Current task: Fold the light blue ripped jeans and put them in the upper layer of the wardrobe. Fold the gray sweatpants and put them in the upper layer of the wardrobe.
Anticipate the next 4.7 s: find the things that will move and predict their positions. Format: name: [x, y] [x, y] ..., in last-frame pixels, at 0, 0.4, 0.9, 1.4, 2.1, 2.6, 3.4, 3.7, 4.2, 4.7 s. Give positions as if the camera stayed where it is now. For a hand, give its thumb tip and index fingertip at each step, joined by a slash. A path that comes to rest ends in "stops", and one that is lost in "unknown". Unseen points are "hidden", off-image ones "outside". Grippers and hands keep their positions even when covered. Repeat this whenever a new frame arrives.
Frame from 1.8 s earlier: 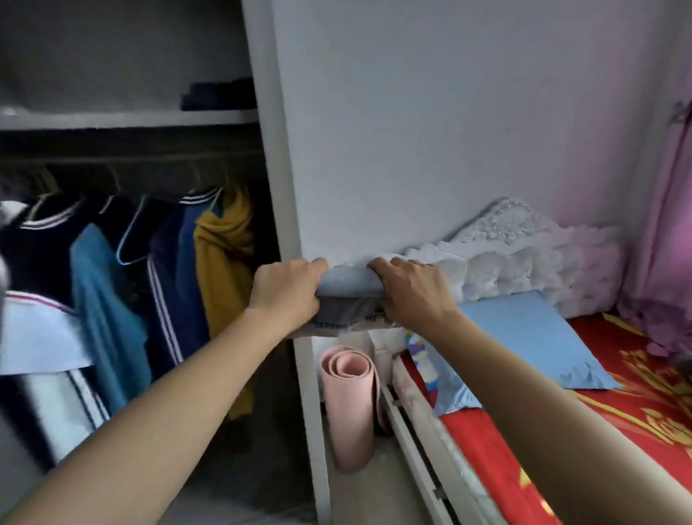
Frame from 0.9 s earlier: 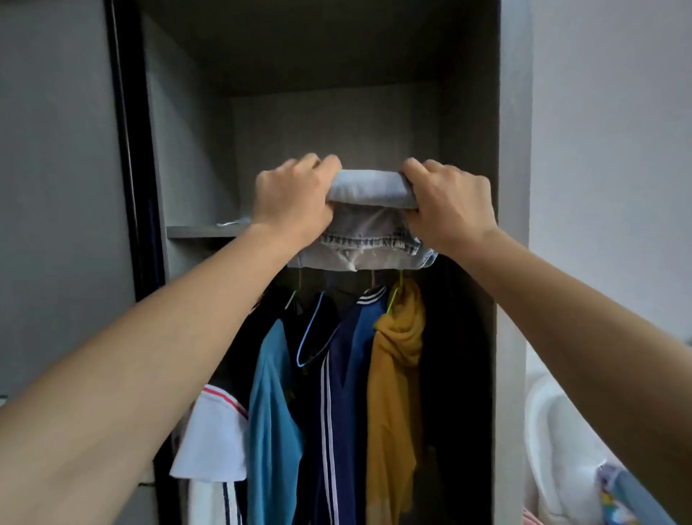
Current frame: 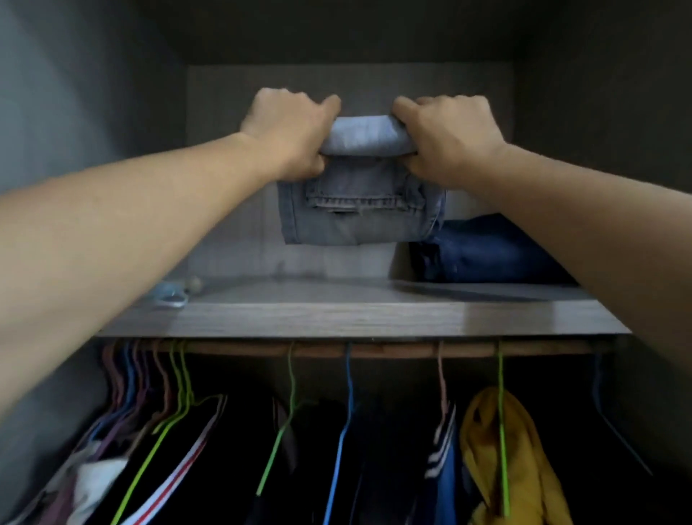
light blue ripped jeans: [363, 179] [348, 207] [352, 267] [364, 282] [364, 282] [364, 282] hidden hidden hidden hidden
left hand: [318, 153]/[318, 118] [324, 201]/[330, 171] [305, 281]/[325, 278] [353, 199]/[336, 158] [488, 447]/[413, 302] unknown
right hand: [409, 153]/[404, 118] [381, 212]/[381, 181] [405, 281]/[390, 278] [434, 214]/[445, 163] outside unknown

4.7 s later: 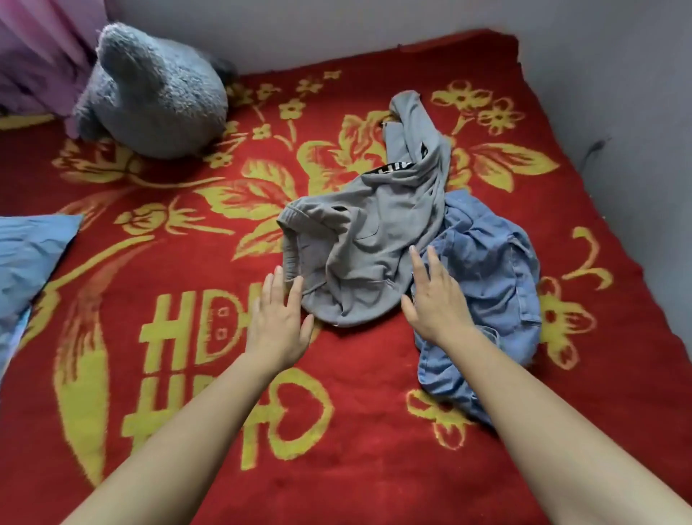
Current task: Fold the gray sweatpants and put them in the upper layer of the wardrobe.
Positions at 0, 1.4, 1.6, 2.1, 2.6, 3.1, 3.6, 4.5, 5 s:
gray sweatpants: [373, 227] [333, 298] [337, 291] [348, 298] [247, 291] outside [81, 512] [240, 358] outside
left hand: [311, 312]/[294, 275] [255, 400]/[236, 413] [273, 422]/[241, 421] [212, 445]/[208, 435] outside unknown
right hand: [405, 296]/[416, 246] [235, 327]/[221, 298] [273, 328]/[249, 307] [327, 360]/[320, 330] [260, 220]/[318, 233] unknown

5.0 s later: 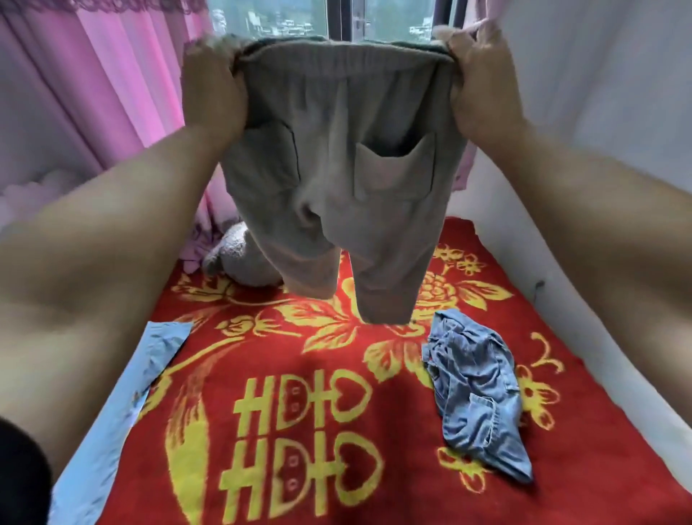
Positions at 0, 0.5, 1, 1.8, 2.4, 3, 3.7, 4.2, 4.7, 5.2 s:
gray sweatpants: [337, 189] [365, 368] [365, 404] [360, 434] [359, 424] [362, 442] [366, 425] [330, 416] [323, 427] [321, 421]
left hand: [230, 65]/[247, 43] [308, 408]/[315, 400] outside/[309, 524] outside/[321, 518] outside outside [413, 518]/[406, 513] [288, 518]/[285, 516] outside [283, 467]/[275, 481]
right hand: [457, 64]/[442, 33] [430, 401]/[416, 386] outside/[422, 519] outside outside [426, 448]/[432, 450] [416, 440]/[417, 442] [297, 427]/[305, 415] [281, 457]/[287, 435] [347, 439]/[366, 440]

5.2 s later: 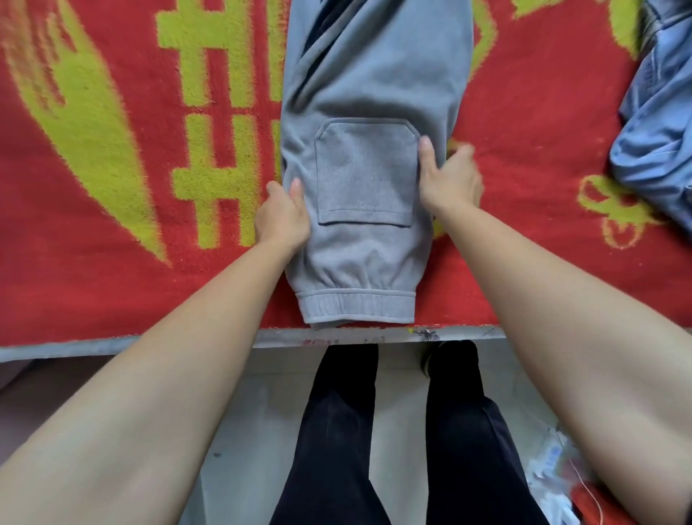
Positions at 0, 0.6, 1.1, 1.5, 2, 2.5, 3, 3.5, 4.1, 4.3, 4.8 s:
gray sweatpants: [373, 97] [385, 94] [406, 48] [397, 42] [381, 2] outside outside [372, 41] [377, 79] [376, 95] [404, 216]
left hand: [293, 179]/[280, 196] [309, 165]/[286, 147] outside outside outside outside outside outside [333, 182]/[292, 178] [326, 252]/[286, 258] [339, 374]/[331, 366]
right hand: [427, 142]/[457, 147] [452, 131]/[476, 104] outside outside outside outside outside outside [415, 182]/[427, 205] [389, 273]/[404, 289] [414, 374]/[410, 359]

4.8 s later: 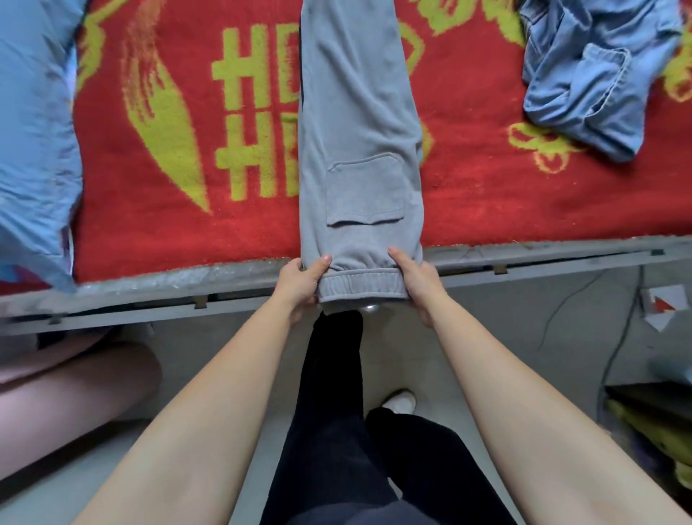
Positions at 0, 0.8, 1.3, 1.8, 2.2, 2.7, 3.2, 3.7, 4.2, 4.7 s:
gray sweatpants: [359, 124] [360, 115] [359, 128] [363, 136] [360, 122] [359, 77] [357, 87] [353, 84] [353, 87] [353, 80]
left hand: [331, 256]/[326, 262] [301, 140]/[300, 149] [339, 175]/[336, 151] [334, 225]/[343, 193] [334, 185]/[338, 167] [305, 21]/[281, 20] [337, 88]/[331, 71] [335, 82]/[332, 69] [282, 25]/[272, 12] outside
right hand: [386, 249]/[390, 260] [411, 127]/[400, 145] [372, 193]/[401, 149] [400, 215]/[379, 180] [415, 171]/[398, 157] [407, 19]/[425, 1] [367, 89]/[373, 68] [369, 74]/[369, 63] [411, 5]/[412, 6] outside

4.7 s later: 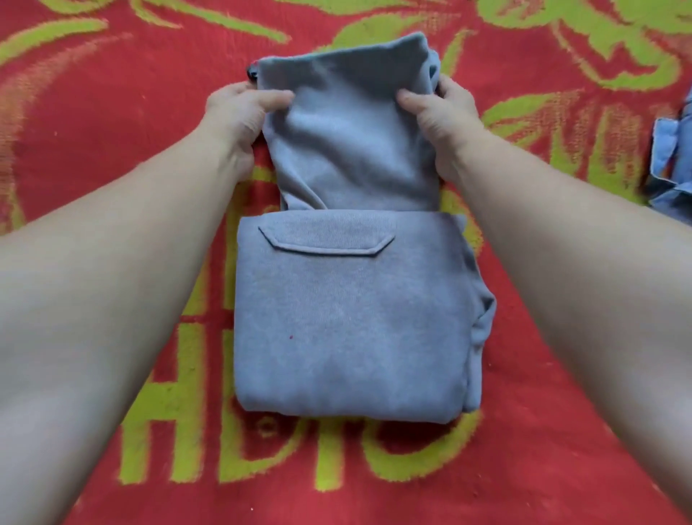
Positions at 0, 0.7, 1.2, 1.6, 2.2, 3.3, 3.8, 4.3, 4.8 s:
gray sweatpants: [355, 276] [360, 308] [362, 316] [357, 319] [357, 334] hidden hidden hidden hidden
left hand: [298, 102]/[287, 94] [261, 372]/[284, 337] [332, 259]/[326, 219] [342, 334]/[332, 291] [316, 305]/[319, 227] unknown
right hand: [397, 100]/[402, 89] [460, 374]/[434, 349] [410, 301]/[416, 250] [402, 324]/[407, 302] [396, 316]/[402, 234] unknown

